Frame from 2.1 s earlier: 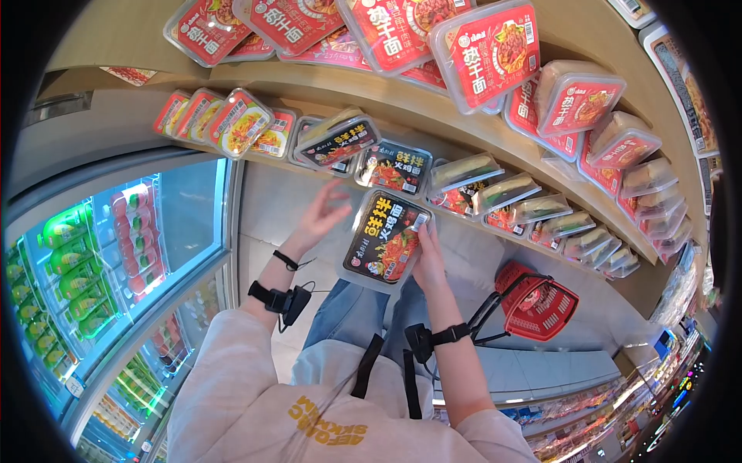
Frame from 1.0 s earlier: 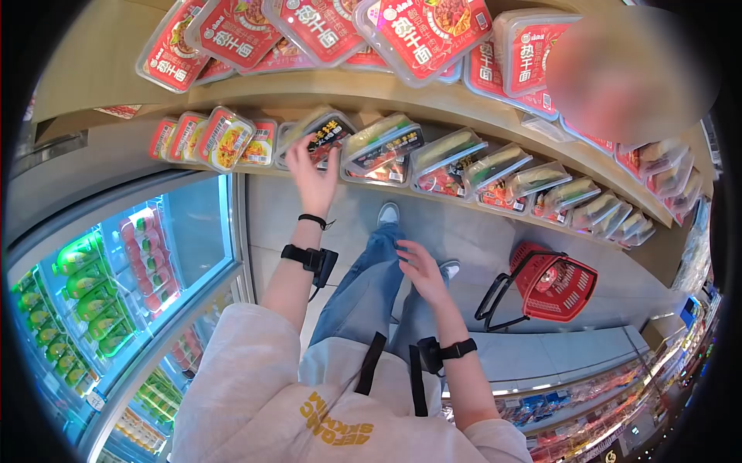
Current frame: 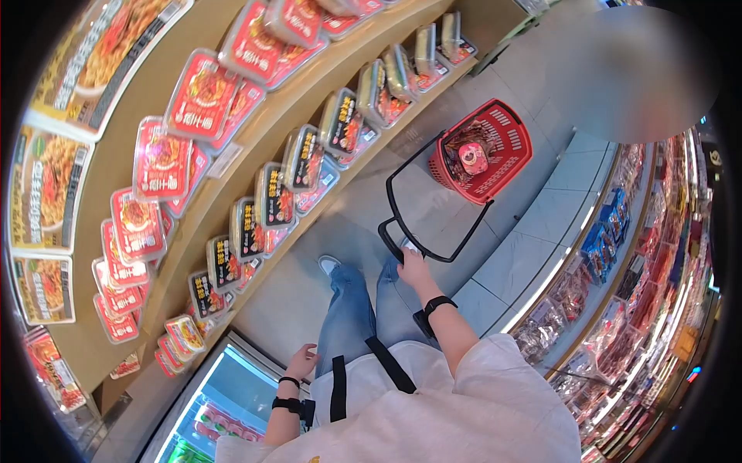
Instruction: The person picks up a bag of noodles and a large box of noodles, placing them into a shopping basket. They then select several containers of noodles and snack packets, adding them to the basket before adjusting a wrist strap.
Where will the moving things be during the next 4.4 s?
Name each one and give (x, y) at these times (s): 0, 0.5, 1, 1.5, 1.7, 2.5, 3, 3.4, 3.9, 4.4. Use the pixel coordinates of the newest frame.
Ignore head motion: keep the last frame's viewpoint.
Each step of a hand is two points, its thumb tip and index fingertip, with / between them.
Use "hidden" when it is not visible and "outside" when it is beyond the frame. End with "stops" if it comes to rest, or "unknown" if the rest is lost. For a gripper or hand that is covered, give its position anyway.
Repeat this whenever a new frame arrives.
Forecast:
red wheeled shopping basket: (481, 154) (526, 153) (536, 132) (536, 115) (528, 114) (576, 97) (595, 95) (588, 82) (608, 77) (620, 71)
red-lidded noodle tub: (472, 157) (472, 157) (472, 157) (472, 157) (472, 155) (530, 141) (603, 150) (612, 135) (620, 120) (632, 104)
left hand: (319, 355)/(314, 346) (432, 257)/(414, 245) (467, 178)/(465, 166) (486, 164)/(480, 155) (491, 156)/(487, 148) (562, 118)/(556, 103) (599, 90)/(592, 76) (571, 84)/(557, 78) (607, 92)/(599, 90) (627, 91)/(619, 89)
right hand: (399, 267)/(403, 250) (449, 256)/(449, 242) (522, 194)/(518, 191) (514, 165)/(516, 162) (494, 157)/(498, 153) (558, 140)/(555, 144) (623, 158)/(618, 158) (633, 139)/(628, 141) (638, 126)/(634, 128) (647, 109)/(643, 110)

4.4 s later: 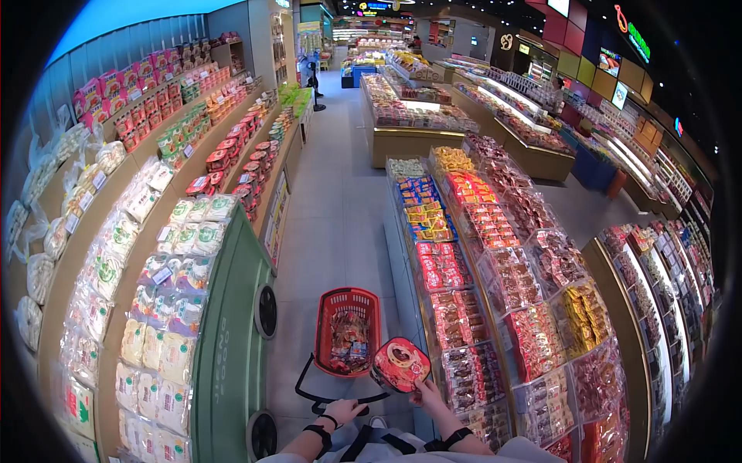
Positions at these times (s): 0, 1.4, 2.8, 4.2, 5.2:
red wheeled shopping basket: (348, 332) (339, 214) (332, 170) (320, 166) (315, 171)
red-lidded noodle tub: (401, 365) (295, 235) (209, 177) (208, 197) (209, 175)
left hand: (365, 407)/(355, 411) (287, 220)/(290, 225) (201, 151)/(201, 156) (196, 178)/(193, 179) (227, 159)/(221, 151)
right hand: (417, 380)/(415, 382) (332, 272)/(329, 276) (330, 179)/(335, 182) (321, 172)/(324, 175) (319, 173)/(322, 175)

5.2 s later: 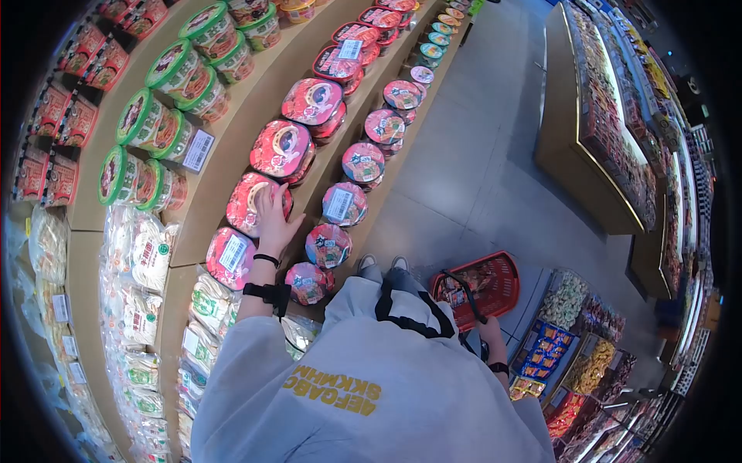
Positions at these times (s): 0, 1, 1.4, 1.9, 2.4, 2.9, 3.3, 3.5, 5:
red wheeled shopping basket: (475, 291) (475, 274) (487, 288) (511, 311) (520, 316) (513, 312) (512, 310) (513, 308) (509, 302)
left hand: (302, 218)/(286, 186) (394, 298)/(400, 282) (404, 315)/(407, 298) (446, 351)/(452, 329) (473, 359)/(480, 352) (456, 365)/(453, 360) (453, 364)/(448, 358) (455, 363)/(449, 357) (462, 367)/(461, 365)
right hand: (476, 322)/(478, 322) (433, 323)/(441, 306) (451, 334)/(454, 316) (476, 366)/(471, 348) (483, 371)/(478, 354) (477, 374)/(476, 368) (489, 358)/(487, 355) (490, 352)/(488, 348) (474, 365)/(473, 359)

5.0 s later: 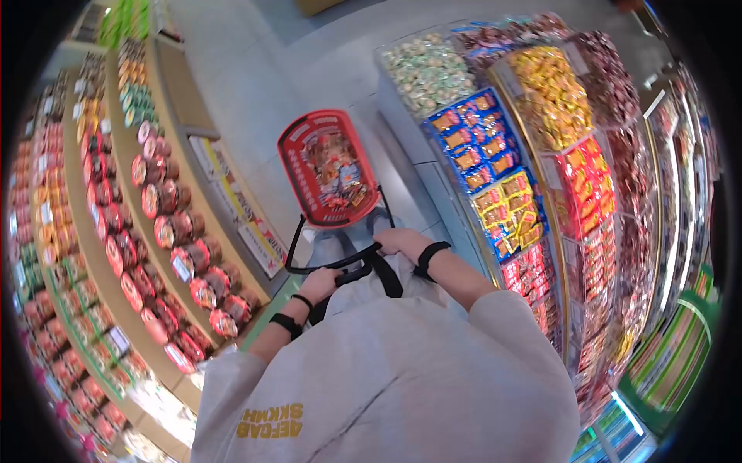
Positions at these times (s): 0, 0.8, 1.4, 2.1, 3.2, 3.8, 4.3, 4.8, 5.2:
red wheeled shopping basket: (328, 169) (309, 173) (288, 169) (270, 159) (274, 149) (286, 113) (287, 63) (337, 16) (392, 2)
left hand: (338, 283)/(339, 280) (343, 290)/(341, 283) (323, 296)/(322, 294) (287, 283)/(290, 278) (285, 268)/(288, 261) (221, 220)/(221, 224) (212, 154)/(212, 157) (235, 51)/(238, 50) (274, 22)/(283, 22)
right hand: (381, 252)/(379, 245) (385, 241)/(380, 230) (346, 199)/(343, 195) (330, 227)/(331, 219) (348, 224)/(351, 218) (344, 173)/(341, 168) (335, 141)/(336, 136) (340, 89)/(343, 88) (364, 40)/(367, 41)

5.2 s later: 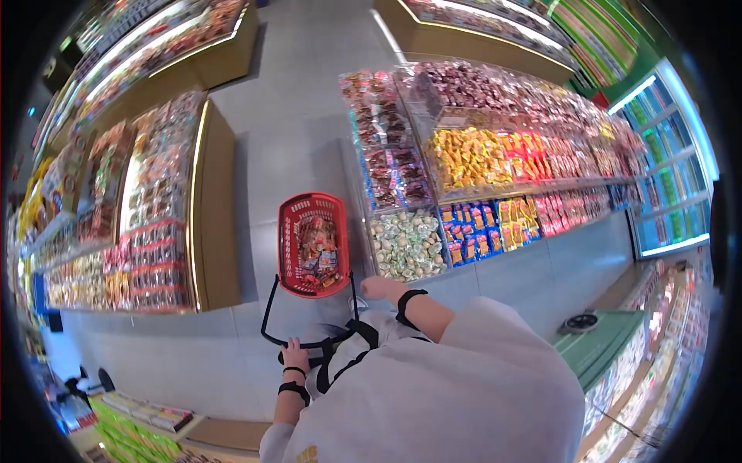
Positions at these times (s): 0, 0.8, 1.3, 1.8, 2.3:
red wheeled shopping basket: (313, 244) (295, 164) (293, 141) (285, 131) (302, 184)
left hand: (304, 363)/(304, 354) (268, 250)/(266, 252) (244, 218)/(250, 211) (219, 177)/(221, 170) (203, 216)/(203, 209)
right hand: (368, 295)/(365, 291) (289, 256)/(288, 251) (287, 195)/(281, 196) (300, 175)/(301, 174) (300, 192)/(301, 188)

